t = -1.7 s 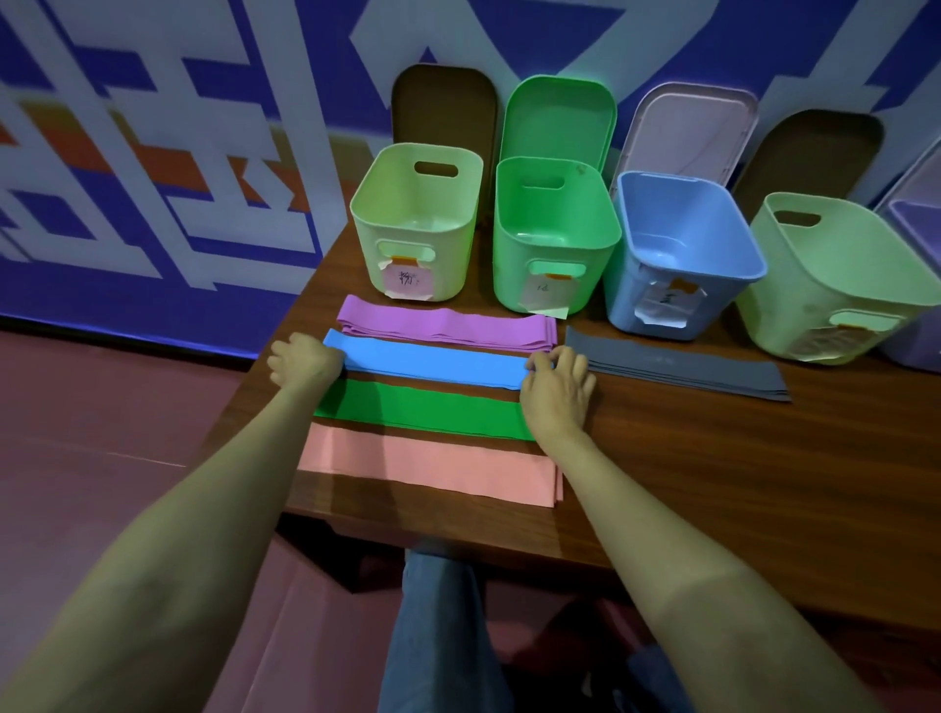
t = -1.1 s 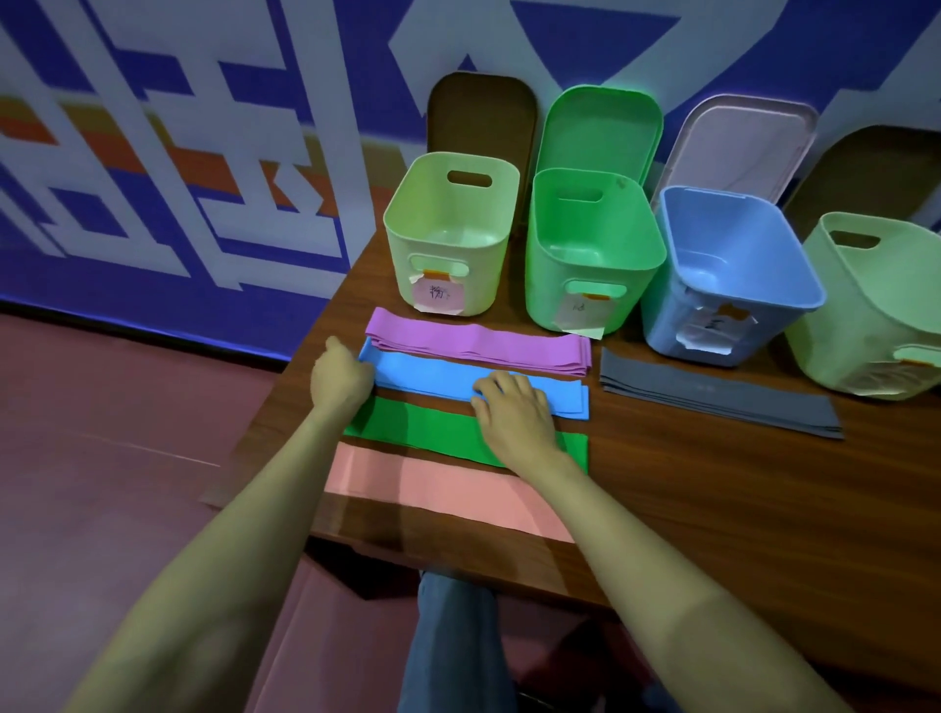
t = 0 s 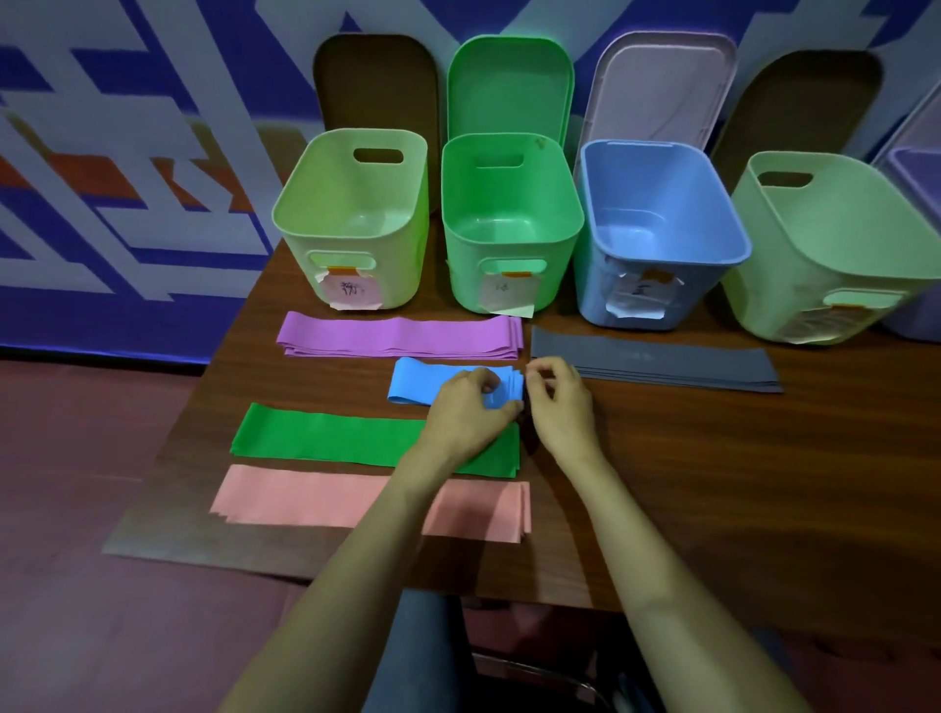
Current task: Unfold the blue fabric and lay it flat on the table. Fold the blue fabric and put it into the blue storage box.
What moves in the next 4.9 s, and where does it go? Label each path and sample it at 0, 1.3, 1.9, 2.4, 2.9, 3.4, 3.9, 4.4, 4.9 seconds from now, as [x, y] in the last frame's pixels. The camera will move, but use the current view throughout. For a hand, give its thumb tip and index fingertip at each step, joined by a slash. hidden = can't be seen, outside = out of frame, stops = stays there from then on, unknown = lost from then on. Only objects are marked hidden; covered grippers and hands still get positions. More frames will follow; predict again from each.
blue fabric strips: [438, 382] [684, 431] [700, 215] [645, 218] [618, 252] [626, 242] stops
left hand: [516, 398]/[495, 380] [703, 380]/[665, 322] [701, 231]/[681, 212] [649, 248]/[652, 241] [603, 270]/[598, 277] [644, 203]/[651, 193] [601, 322]/[605, 305] [382, 372]/[387, 356] [299, 341]/[257, 340]
right hand: [531, 375]/[525, 373] [721, 359]/[713, 343] [739, 154]/[732, 149] [653, 182]/[642, 182] [632, 227]/[614, 226] [686, 172]/[677, 157] [674, 317]/[666, 295] [489, 365]/[486, 339] [504, 335]/[508, 329]

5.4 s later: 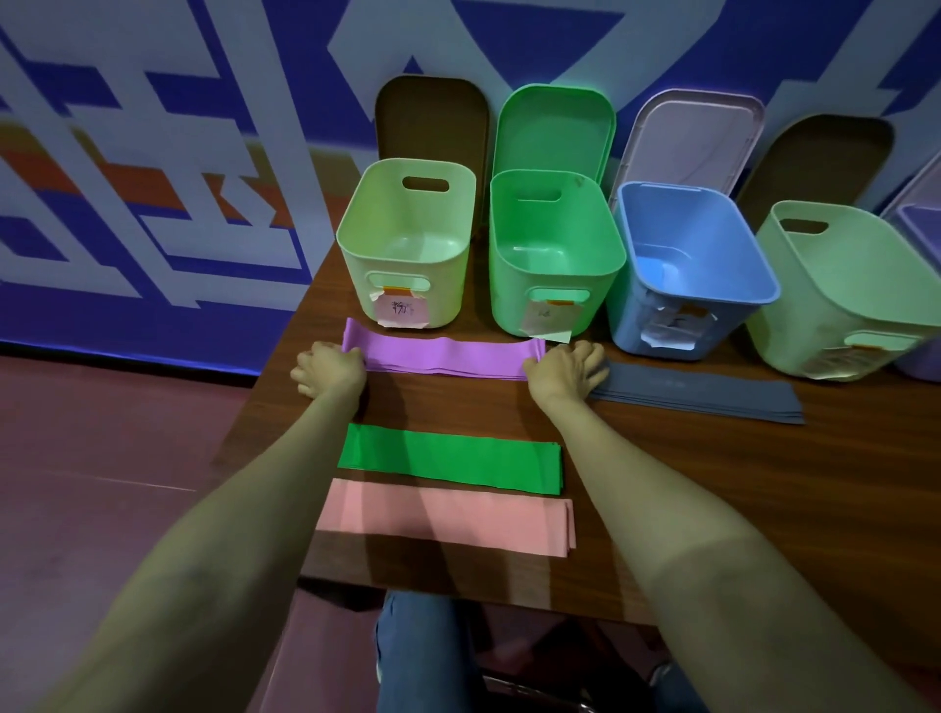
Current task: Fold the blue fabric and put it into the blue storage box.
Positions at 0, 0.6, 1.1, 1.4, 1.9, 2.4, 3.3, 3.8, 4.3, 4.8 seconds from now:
purple-pink fabric strips: [444, 356] [548, 431] [712, 482] [679, 465] [734, 485] [726, 482] [915, 508] outside outside [912, 297]
left hand: [350, 350]/[338, 354] [451, 398]/[434, 386] [687, 439]/[679, 416] [752, 489]/[746, 458] [721, 503]/[741, 472] [689, 478]/[689, 467] [901, 550]/[868, 500] outside outside [939, 317]/[929, 332]
right hand: [533, 358]/[563, 356] [651, 438]/[666, 429] [757, 500]/[778, 481] [765, 500]/[791, 486] [768, 487]/[776, 472] [754, 497]/[756, 467] [940, 482]/outside outside outside [916, 287]/[892, 279]

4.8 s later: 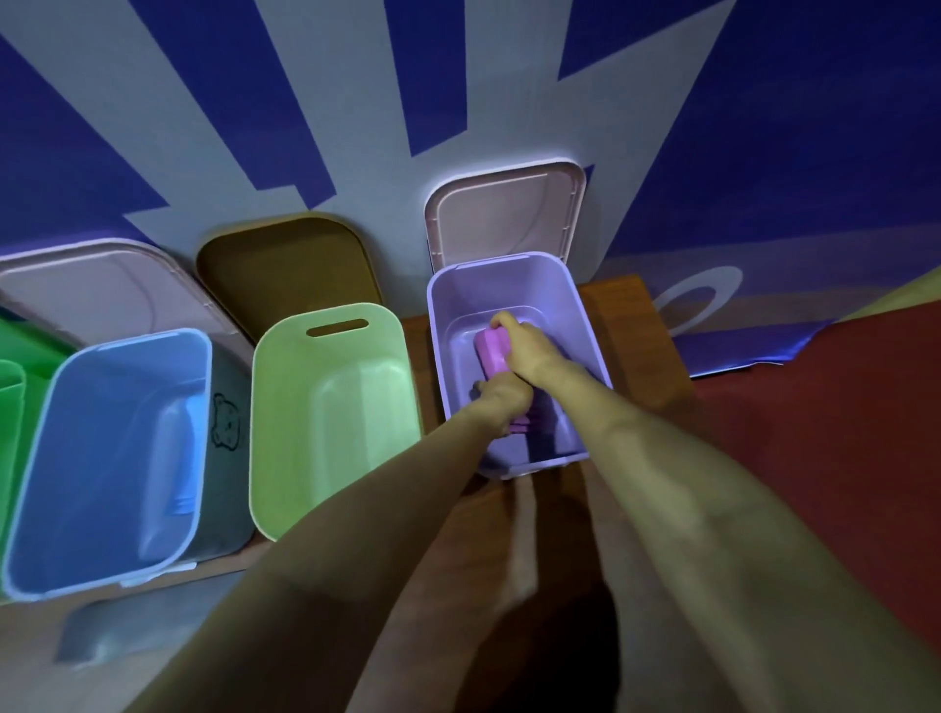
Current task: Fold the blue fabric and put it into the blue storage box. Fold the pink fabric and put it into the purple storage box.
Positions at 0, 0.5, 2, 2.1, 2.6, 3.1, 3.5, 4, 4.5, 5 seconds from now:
gray fabric strips: [154, 616] [154, 616] [171, 638] [179, 629] [179, 638] outside outside outside outside outside
left hand: [517, 389]/[525, 395] [489, 408]/[487, 387] [98, 644]/[66, 626] [94, 642]/[76, 623] [48, 659]/[33, 668] outside outside outside outside outside
right hand: [506, 343]/[491, 331] [505, 363]/[496, 321] [187, 634]/[211, 604] [250, 612]/[272, 583] [298, 597]/[308, 571] outside outside outside outside outside

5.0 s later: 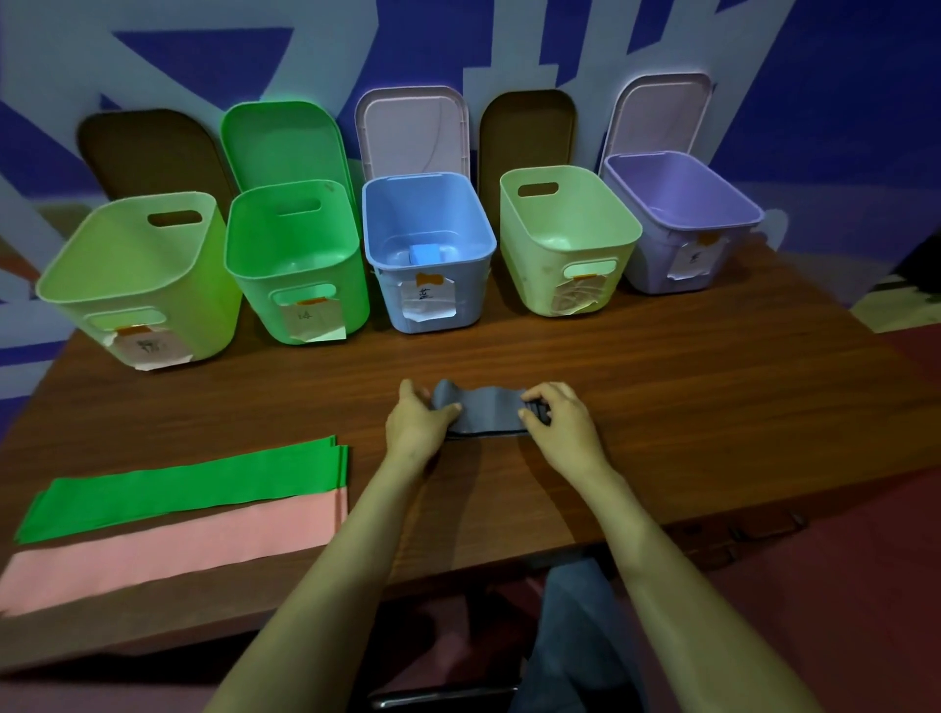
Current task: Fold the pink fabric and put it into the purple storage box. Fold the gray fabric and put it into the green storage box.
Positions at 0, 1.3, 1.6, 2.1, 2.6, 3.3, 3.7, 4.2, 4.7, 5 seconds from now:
gray fabric strips: [487, 410] [619, 176] [575, 203] [541, 248] [546, 235] stops
green fabric strips: [185, 487] [185, 487] [185, 487] [185, 487] [185, 487] [185, 487] [185, 487] [224, 482] [332, 432] [364, 429]
left hand: [458, 404]/[430, 399] [633, 202]/[596, 184] [574, 230]/[569, 211] [548, 253]/[546, 272] [558, 219]/[548, 225] [426, 351]/[425, 339] [219, 479]/[218, 464] [200, 486]/[202, 468] [280, 436]/[296, 427] [257, 444]/[222, 430]
right hand: [523, 409]/[524, 403] [630, 142]/[627, 120] [576, 177]/[567, 173] [547, 232]/[542, 231] [583, 192]/[567, 178] [490, 336]/[479, 316] [328, 451]/[324, 417] [291, 464]/[307, 446] [417, 401]/[420, 386] [450, 406]/[468, 372]

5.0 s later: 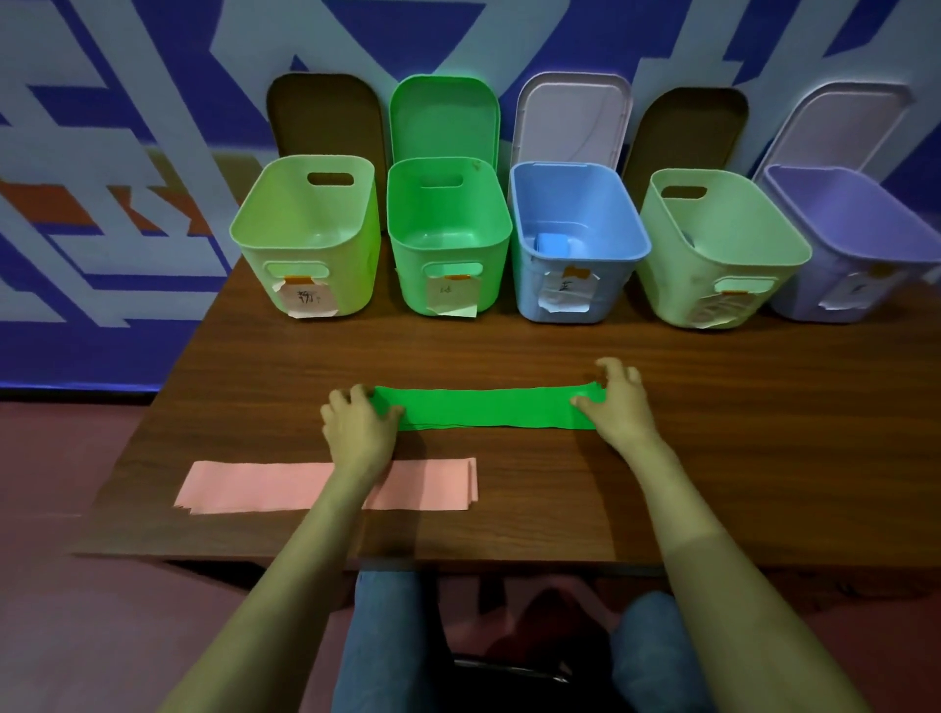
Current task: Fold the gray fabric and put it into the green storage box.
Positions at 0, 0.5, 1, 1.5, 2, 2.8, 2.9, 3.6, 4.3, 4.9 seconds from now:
green fabric strips: [488, 407] [498, 406] [515, 407] [530, 409] [539, 412] [500, 408] [502, 408] [505, 405] [577, 399] [570, 394]
left hand: [396, 404]/[364, 385] [399, 395]/[377, 390] [404, 387]/[389, 370] [425, 395]/[406, 390] [426, 394]/[427, 388] [388, 419]/[378, 403] [390, 417]/[379, 403] [396, 415]/[369, 397] [569, 373]/[543, 346] [551, 393]/[558, 375]
right hand: [576, 400]/[596, 370] [606, 381]/[608, 359] [642, 393]/[629, 381] [643, 418]/[652, 387] [662, 415]/[661, 394] [610, 391]/[609, 372] [611, 390]/[609, 370] [506, 426]/[495, 411] [619, 411]/[609, 401] [589, 385]/[606, 370]

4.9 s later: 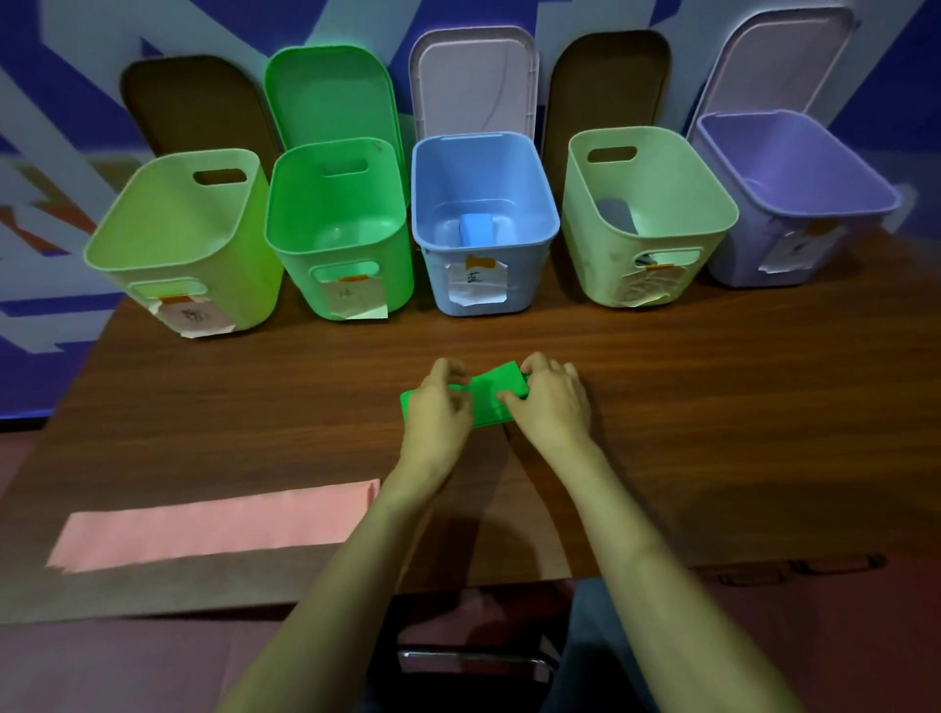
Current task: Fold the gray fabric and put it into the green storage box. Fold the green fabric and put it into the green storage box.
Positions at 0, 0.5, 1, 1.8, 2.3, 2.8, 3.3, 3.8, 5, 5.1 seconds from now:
green fabric strips: [485, 397] [454, 405] [476, 401] [498, 442] [368, 266] [361, 211] [367, 254] [348, 234] stops
salmon pink fabric strips: [215, 526] [215, 526] [215, 526] [215, 526] [215, 526] [215, 526] [215, 526] [215, 526] [259, 511] [322, 497]
left hand: [458, 400]/[465, 379] [420, 413]/[398, 407] [434, 409]/[412, 412] [510, 454]/[496, 405] [372, 297]/[364, 280] [359, 223]/[347, 218] [356, 259]/[356, 273] [314, 193]/[321, 190] [284, 532]/[288, 514] [333, 527]/[339, 516]
right hand: [504, 385]/[525, 366] [492, 387]/[506, 368] [521, 396]/[537, 367] [524, 401]/[510, 385] [372, 203]/[371, 179] [364, 179]/[349, 186] [374, 226]/[367, 232] [342, 163]/[340, 153] [375, 477]/[378, 473] [431, 456]/[436, 448]

